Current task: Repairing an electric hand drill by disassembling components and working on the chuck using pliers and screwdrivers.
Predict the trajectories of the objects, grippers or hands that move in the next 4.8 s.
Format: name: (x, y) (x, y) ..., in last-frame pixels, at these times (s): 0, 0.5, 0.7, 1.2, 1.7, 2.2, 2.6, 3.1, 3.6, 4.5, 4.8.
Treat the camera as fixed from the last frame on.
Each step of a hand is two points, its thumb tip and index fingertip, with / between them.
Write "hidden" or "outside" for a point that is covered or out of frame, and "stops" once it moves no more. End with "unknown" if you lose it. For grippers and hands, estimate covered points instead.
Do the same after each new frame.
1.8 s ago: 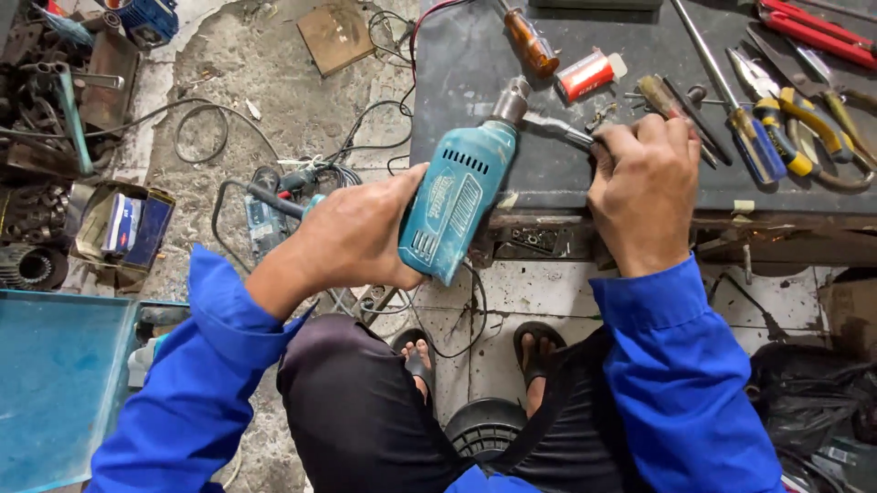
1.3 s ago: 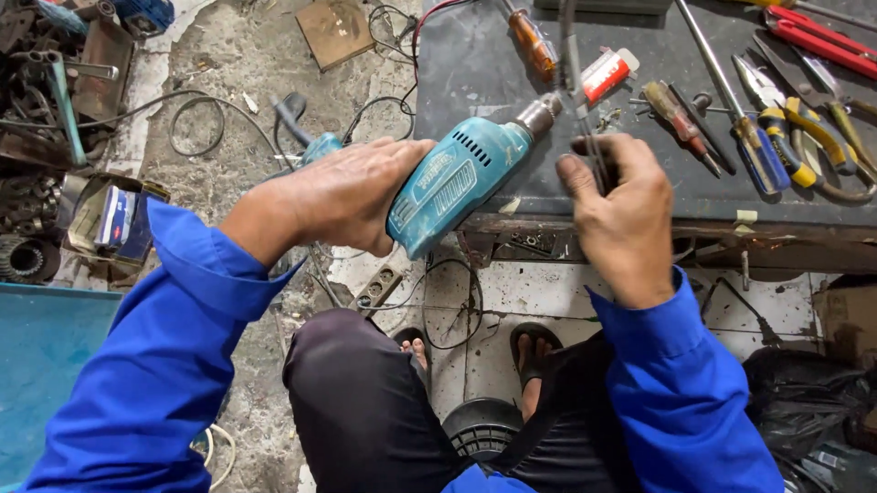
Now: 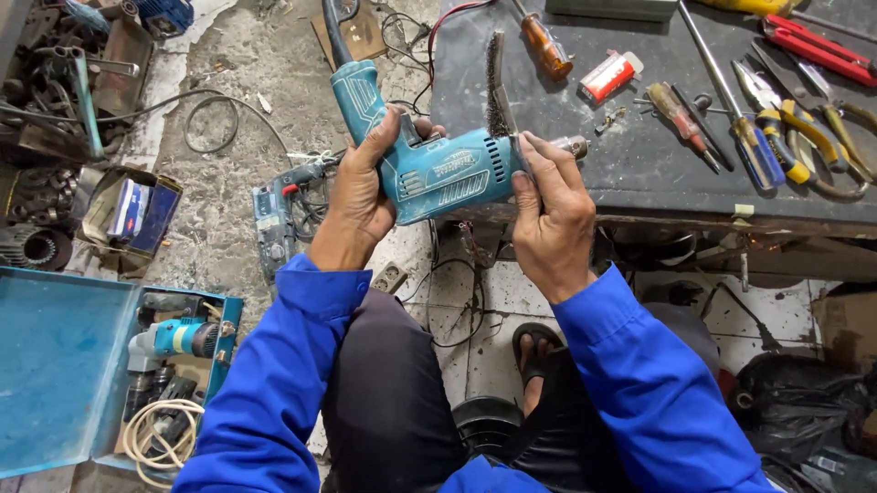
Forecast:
teal electric hand drill: (438, 168) (439, 169) (445, 172) (445, 172) (444, 172) (443, 170) (442, 170) (449, 196) (466, 197) (469, 235) (467, 237)
small wire brush: (510, 126) (643, 127) (624, 163) (612, 171) (621, 174) (593, 174) (591, 173) (531, 187) (518, 217) (614, 199) (619, 173)
left hand: (400, 116)/(403, 114) (404, 124)/(395, 108) (374, 107)/(398, 113) (361, 98)/(395, 116) (379, 96)/(396, 111) (387, 105)/(399, 111) (386, 101)/(398, 110) (375, 174)/(386, 175) (435, 284)/(414, 292) (415, 227)/(425, 219) (419, 229)/(426, 224)
right hand: (518, 171)/(515, 138) (651, 173)/(632, 168) (629, 200)/(621, 201) (620, 206)/(632, 161) (623, 217)/(631, 172) (606, 224)/(605, 181) (605, 224)/(605, 180) (503, 209)/(492, 218) (469, 229)/(474, 229) (616, 226)/(583, 226) (630, 190)/(623, 178)

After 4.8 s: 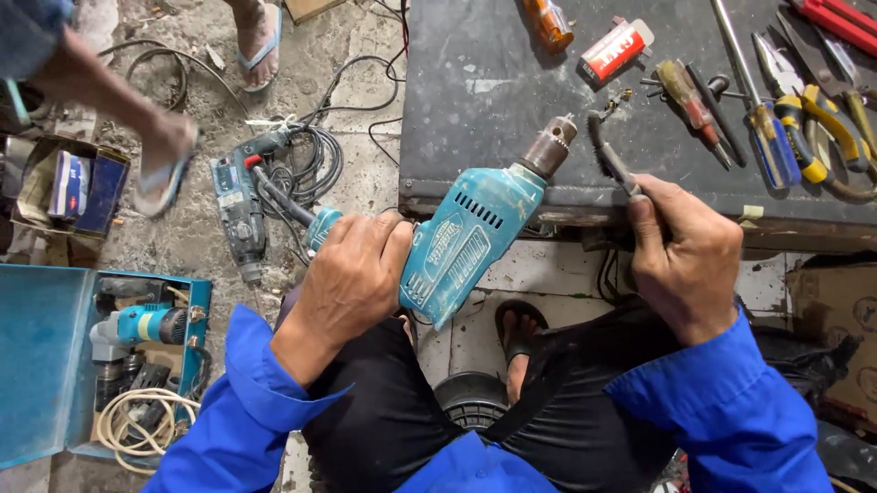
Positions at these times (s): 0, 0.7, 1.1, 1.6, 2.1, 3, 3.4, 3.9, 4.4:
small wire brush: (628, 179) (612, 160) (608, 161) (609, 164) (618, 155) (609, 159) (625, 147) (609, 157) (606, 155)
left hand: (398, 239)/(405, 232) (400, 246)/(406, 236) (398, 246)/(403, 244) (406, 254)/(410, 227) (411, 253)/(413, 204) (400, 249)/(407, 230) (399, 248)/(406, 231) (403, 250)/(407, 232) (408, 252)/(406, 236)
right hand: (637, 195)/(629, 178) (635, 180)/(619, 148) (628, 183)/(615, 149) (628, 186)/(613, 152) (638, 178)/(624, 145) (630, 181)/(616, 153) (639, 168)/(629, 145) (628, 172)/(612, 152) (626, 172)/(616, 152)

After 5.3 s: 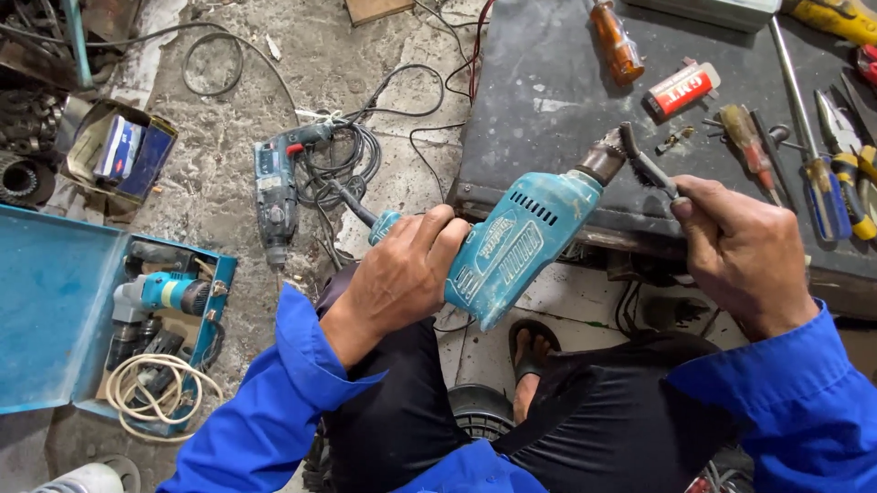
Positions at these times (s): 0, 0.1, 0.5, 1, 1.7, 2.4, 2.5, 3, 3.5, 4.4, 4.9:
left hand: (455, 245)/(464, 226) (454, 244)/(465, 225) (452, 247)/(467, 223) (459, 247)/(456, 239) (453, 250)/(449, 255) stops

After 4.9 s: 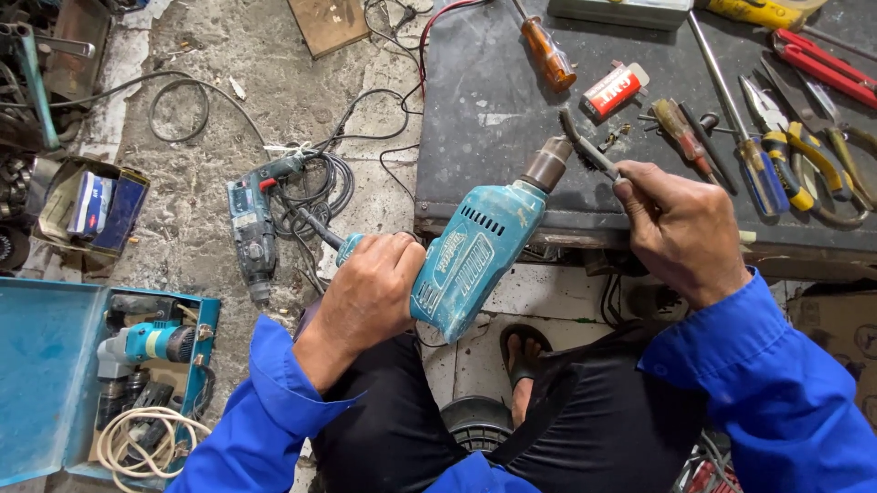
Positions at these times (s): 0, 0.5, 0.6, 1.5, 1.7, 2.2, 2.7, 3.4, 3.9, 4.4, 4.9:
small wire brush: (607, 166) (607, 168) (605, 168) (606, 176) (600, 184) (595, 200) (601, 186) (598, 192) (599, 193) (624, 171) (631, 175)
left hand: (422, 267)/(413, 273) (421, 268)/(414, 272) (423, 268)/(415, 270) (429, 268)/(416, 269) (431, 271)/(415, 271) (432, 273)/(414, 269) (426, 269)/(415, 270) (426, 270)/(415, 268) (426, 270)/(415, 269) (424, 276)/(427, 255) (425, 267)/(420, 263)
right hand: (622, 186)/(617, 166) (617, 188)/(615, 168) (619, 188)/(615, 169) (619, 194)/(612, 175) (615, 202)/(610, 183) (613, 213)/(600, 198) (617, 202)/(611, 188) (613, 205)/(606, 190) (616, 208)/(606, 192) (636, 189)/(627, 175) (643, 190)/(634, 175)

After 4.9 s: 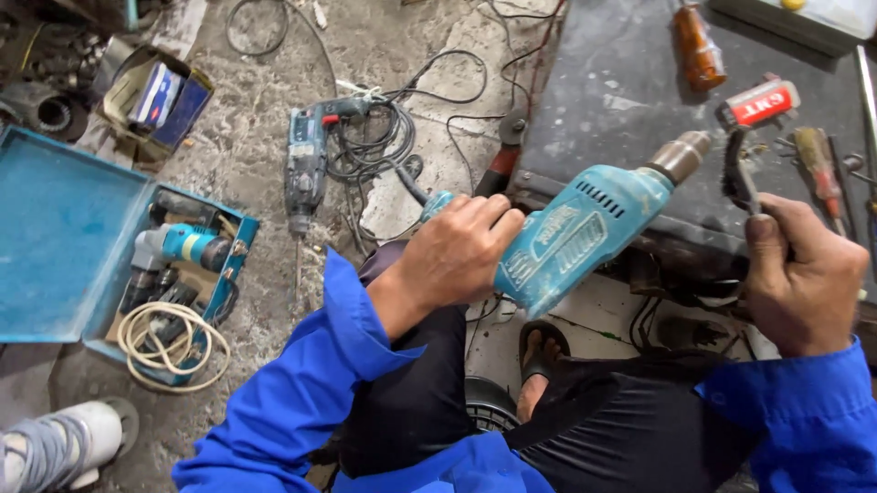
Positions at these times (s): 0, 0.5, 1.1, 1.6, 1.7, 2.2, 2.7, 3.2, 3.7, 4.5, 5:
small wire brush: (751, 200) (759, 203) (751, 206) (732, 212) (734, 212) (732, 210) stops
left hand: (518, 239)/(511, 233) (498, 232)/(513, 230) (500, 235)/(511, 230) (498, 236)/(510, 231) (500, 237)/(509, 233) (507, 239)/(510, 233) (503, 235)/(511, 231) (504, 239)/(511, 232) (521, 243)/(512, 230) (520, 245)/(510, 232) (507, 247)/(510, 234)
right hand: (761, 218)/(753, 201) (764, 218)/(757, 204) (758, 222)/(748, 206) (740, 224)/(729, 212) (742, 224)/(732, 212) (740, 224)/(731, 212) (743, 226)/(733, 210) (742, 226)/(734, 212) (741, 221)/(732, 207) stops

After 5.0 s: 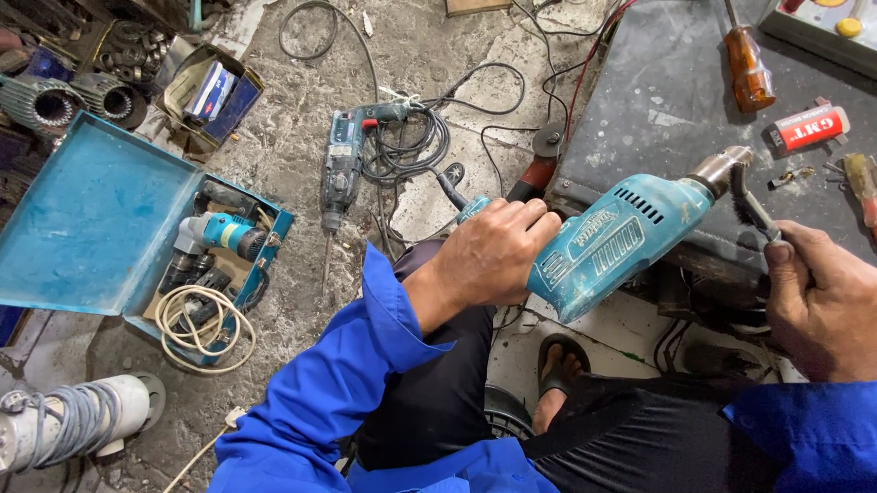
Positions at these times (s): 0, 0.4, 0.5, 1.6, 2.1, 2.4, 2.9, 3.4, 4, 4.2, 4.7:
small wire brush: (770, 227) (769, 227) (769, 227) (768, 224) (766, 228) (763, 224) (764, 223) (766, 223) (770, 216) (820, 205) (770, 223)
left hand: (540, 252)/(544, 239) (546, 249)/(545, 237) (547, 249)/(546, 236) (555, 250)/(546, 239) (553, 246)/(543, 244) (542, 242)/(541, 244) (538, 239)/(541, 244) (541, 239)/(542, 245) (543, 244)/(540, 248) (551, 250)/(560, 226) (549, 239)/(551, 238)
right hand: (781, 247)/(768, 230) (780, 245)/(769, 231) (779, 244)/(769, 231) (778, 242)/(777, 227) (776, 241)/(773, 224) (773, 243)/(768, 225) (774, 242)/(770, 226) (774, 241)/(772, 227) (778, 236)/(777, 222) (825, 224)/(807, 208) (781, 239)/(774, 226)

